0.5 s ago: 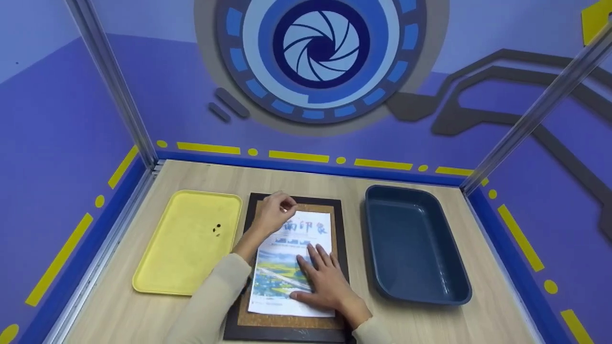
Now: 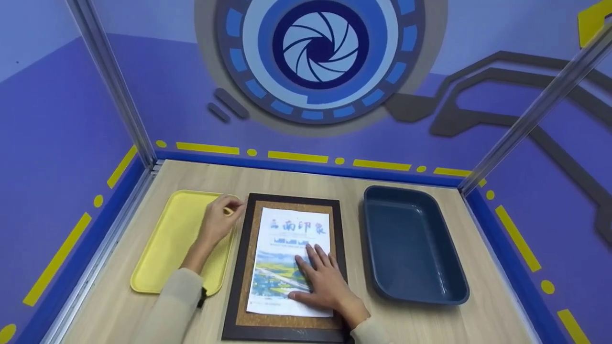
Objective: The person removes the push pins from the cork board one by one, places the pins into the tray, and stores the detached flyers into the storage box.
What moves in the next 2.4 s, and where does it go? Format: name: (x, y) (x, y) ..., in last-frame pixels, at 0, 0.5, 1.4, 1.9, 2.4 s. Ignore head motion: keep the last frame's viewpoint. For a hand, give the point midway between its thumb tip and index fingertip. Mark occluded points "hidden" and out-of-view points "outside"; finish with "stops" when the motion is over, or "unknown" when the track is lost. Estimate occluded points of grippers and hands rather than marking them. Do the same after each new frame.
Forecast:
small push pin: (229, 211) (205, 219) (209, 226) (212, 223) (213, 223)
left hand: (248, 209) (214, 219) (215, 227) stops

